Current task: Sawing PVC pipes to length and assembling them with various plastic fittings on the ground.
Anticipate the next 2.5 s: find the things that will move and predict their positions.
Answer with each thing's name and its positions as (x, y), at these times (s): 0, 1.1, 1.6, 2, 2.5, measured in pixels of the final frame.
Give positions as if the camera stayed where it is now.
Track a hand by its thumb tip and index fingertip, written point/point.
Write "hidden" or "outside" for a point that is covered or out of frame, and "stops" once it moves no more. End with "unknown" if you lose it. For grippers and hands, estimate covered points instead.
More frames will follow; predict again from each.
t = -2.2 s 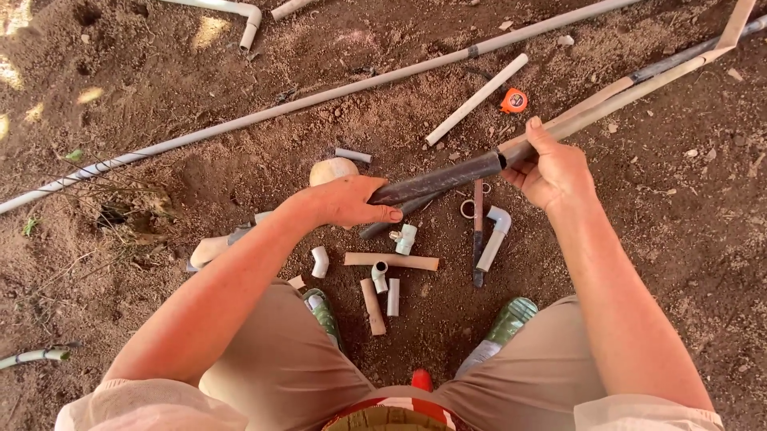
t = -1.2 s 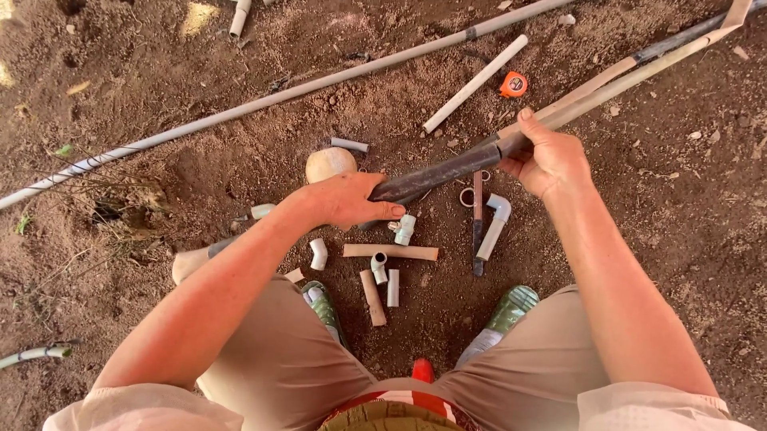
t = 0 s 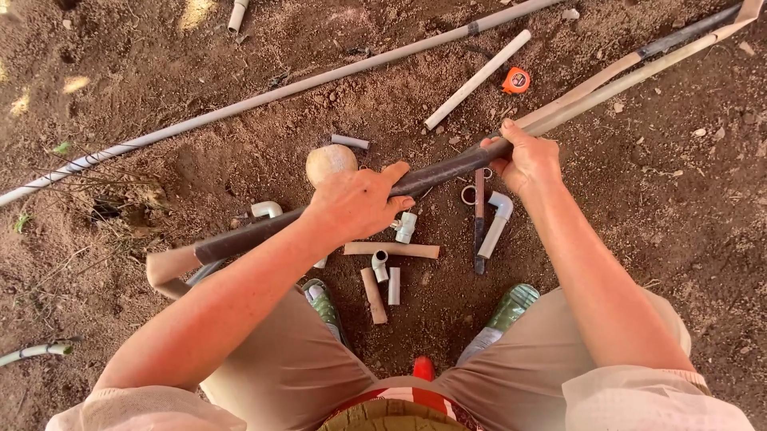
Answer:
black pipe with tan hose end: (389, 192) (354, 208) (329, 199) (343, 202) (365, 174)
long kinked tan hose: (635, 75) (635, 67) (623, 67) (692, 65) (766, 84)
left hand: (410, 195)/(400, 167) (409, 197)/(397, 167) (378, 190)/(381, 155) (382, 205)/(386, 164) (376, 184)/(382, 146)
right hand: (512, 117)/(516, 131) (516, 108)/(517, 122) (563, 96)/(559, 117) (562, 92)/(586, 99) (569, 110)/(578, 107)

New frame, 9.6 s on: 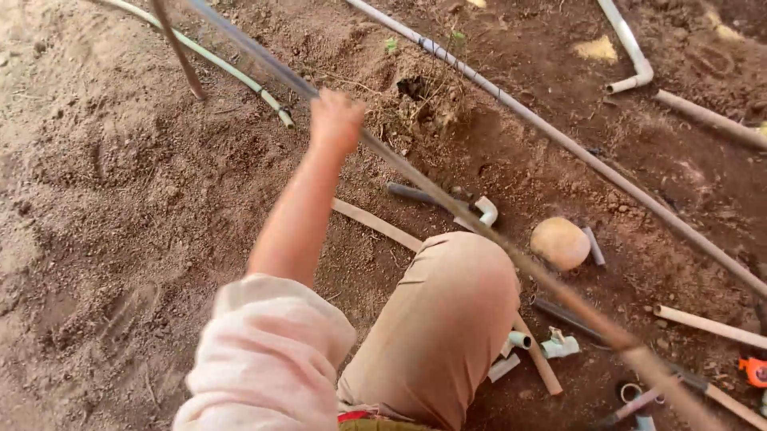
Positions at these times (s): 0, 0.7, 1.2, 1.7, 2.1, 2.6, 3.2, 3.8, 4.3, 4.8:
long pale PVC pipe: (360, 134) (529, 192) (497, 230) (466, 228) (483, 255) (481, 261) (481, 261) (502, 243) (550, 282) (584, 273)
flat tan hose: (629, 347) (592, 397) (582, 425) outside outside outside outside (540, 413) (609, 410) (595, 357)
left hand: (354, 120)/(357, 106) (591, 329)/(640, 305) outside/(711, 420) outside outside outside outside outside outside outside

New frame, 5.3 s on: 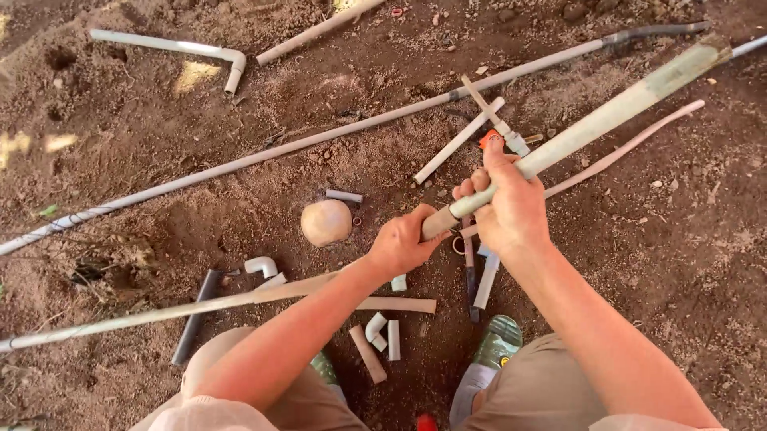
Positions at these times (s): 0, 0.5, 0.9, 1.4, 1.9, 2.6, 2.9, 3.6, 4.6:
long pale PVC pipe: (138, 318) (178, 304) (164, 297) (105, 313) (158, 308) (177, 315) (180, 281) (170, 262) (133, 272)
flat tan hose: (348, 273) (372, 246) (364, 211) (500, 152) (553, 145) (550, 147) (508, 147) (455, 169) (472, 169)
short white pipe with stained end: (581, 134) (621, 181) (536, 204) stops
brass-handled valve with short hose: (501, 127) (501, 127) (501, 127) (501, 127) (501, 127) (501, 127) (501, 127) (490, 128) (553, 167)
left hand: (443, 236)/(433, 223) (438, 230)/(430, 216) (439, 190)/(422, 171) (415, 242)/(405, 165) (444, 234)/(428, 197) (459, 226)/(442, 198) (408, 205)/(400, 179) (354, 220)/(346, 189) (382, 213)/(374, 175)
right hand: (493, 138)/(492, 169) (628, 145)/(619, 165) (421, 254)/(419, 201) (442, 154)/(433, 170) (476, 146)/(476, 169) (502, 134)/(487, 162) (444, 232)/(452, 217) (499, 158)/(510, 142) (511, 166)/(529, 147)

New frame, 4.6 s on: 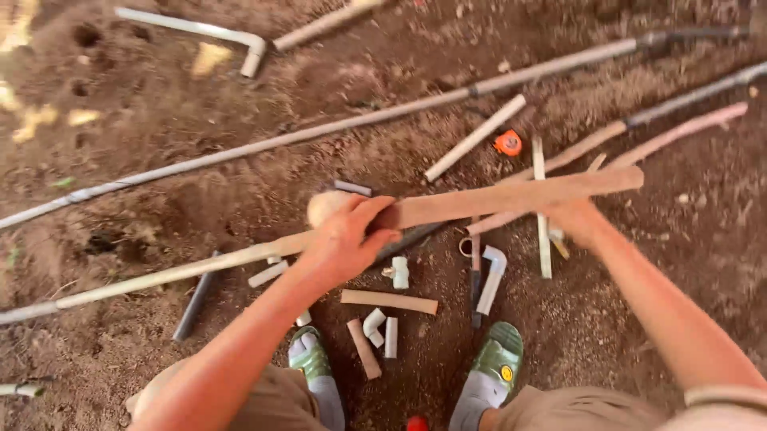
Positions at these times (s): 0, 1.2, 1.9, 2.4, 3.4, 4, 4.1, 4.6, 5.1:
long pale PVC pipe: (162, 278) (198, 337) (194, 330) (192, 330) (187, 327) (174, 337) (175, 333) (172, 333) (178, 327)
flat tan hose: (485, 201) (584, 237) (565, 244) (571, 249) (558, 236) (540, 246) (540, 245) (530, 243) (527, 244)
brass-handled valve with short hose: (569, 204) (586, 261) stops
left hand: (396, 238)/(391, 202) (459, 283)/(448, 252) (459, 284)/(449, 248) (456, 280)/(450, 260) (444, 272)/(434, 256) (453, 276)/(445, 255) (453, 275)/(445, 256) (447, 275)/(439, 251) (451, 273)/(440, 247)
right hand: (526, 201)/(546, 183) (484, 257)/(485, 242) (465, 268)/(470, 235) (458, 269)/(462, 250) (505, 250)/(508, 233) (505, 254)/(509, 234) (504, 253)/(507, 236) (535, 244)/(534, 227) (529, 242)/(531, 227)

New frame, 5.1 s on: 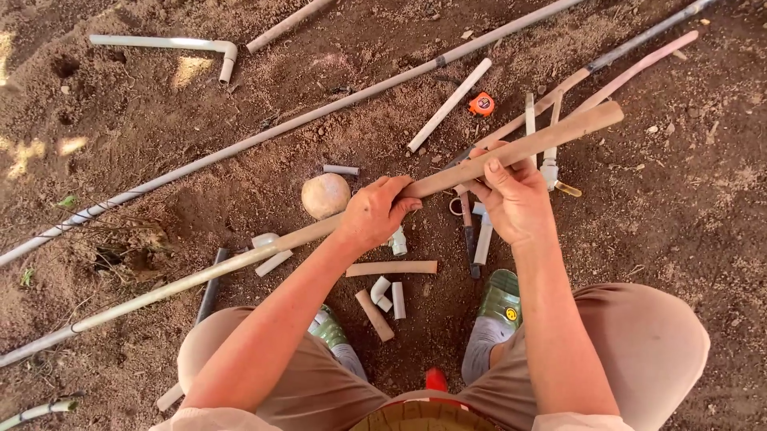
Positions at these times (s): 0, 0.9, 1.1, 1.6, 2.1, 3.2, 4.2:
flat tan hose: (491, 162) (490, 172) (487, 175) (480, 167) (484, 169) (503, 164) (513, 147)
left hand: (423, 204)/(411, 182) (428, 204)/(420, 188) (427, 207)/(418, 189) (421, 204)/(411, 186) (422, 206)/(413, 191) (402, 216)/(397, 200) (399, 210)/(392, 194)
right hand: (492, 159)/(493, 144) (555, 134)/(550, 128) (598, 129)/(585, 121) (475, 170)/(478, 159) (467, 178)/(470, 164) (458, 177)/(463, 170) (452, 166)/(456, 161)

